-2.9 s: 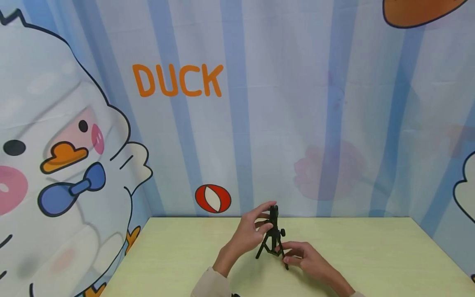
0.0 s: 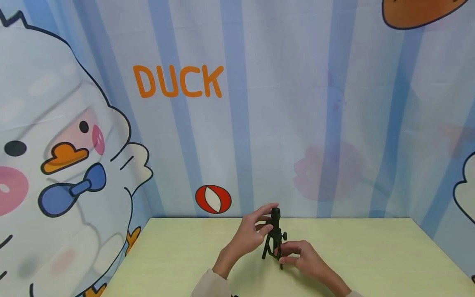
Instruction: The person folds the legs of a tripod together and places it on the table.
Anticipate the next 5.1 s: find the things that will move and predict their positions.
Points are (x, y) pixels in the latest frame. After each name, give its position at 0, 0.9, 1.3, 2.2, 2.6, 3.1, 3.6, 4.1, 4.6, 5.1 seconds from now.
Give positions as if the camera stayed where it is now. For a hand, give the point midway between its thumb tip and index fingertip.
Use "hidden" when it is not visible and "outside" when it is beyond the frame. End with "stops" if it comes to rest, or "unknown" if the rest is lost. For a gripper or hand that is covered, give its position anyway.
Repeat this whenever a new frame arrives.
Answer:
right hand: (274, 248) (273, 249) (273, 248) (279, 243) (279, 239) (277, 244) (276, 248) (273, 251) stops

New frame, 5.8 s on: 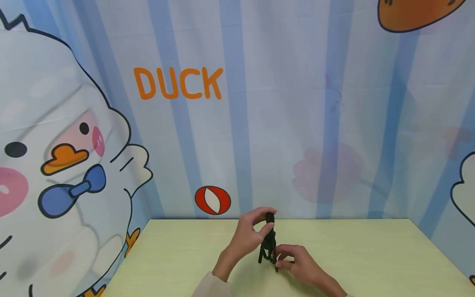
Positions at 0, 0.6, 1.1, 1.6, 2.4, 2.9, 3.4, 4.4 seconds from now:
right hand: (270, 252) (270, 253) (273, 248) (272, 239) (271, 249) (270, 250) (270, 251) (275, 243)

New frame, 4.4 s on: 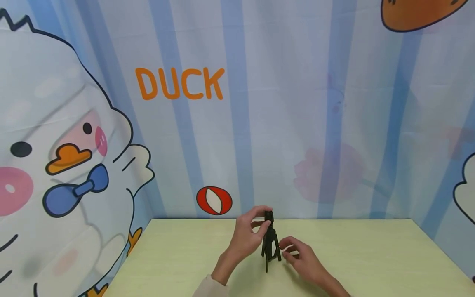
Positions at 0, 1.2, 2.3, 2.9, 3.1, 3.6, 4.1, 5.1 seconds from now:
black mini tripod: (269, 238) (270, 240) (271, 241) (271, 242) (269, 241) (269, 242) (267, 245) (267, 255)
left hand: (269, 211) (268, 212) (271, 213) (270, 214) (263, 213) (253, 222) (247, 234) (248, 248)
right hand: (276, 242) (272, 250) (268, 250) (267, 250) (270, 249) (279, 247) (284, 244) (285, 247)

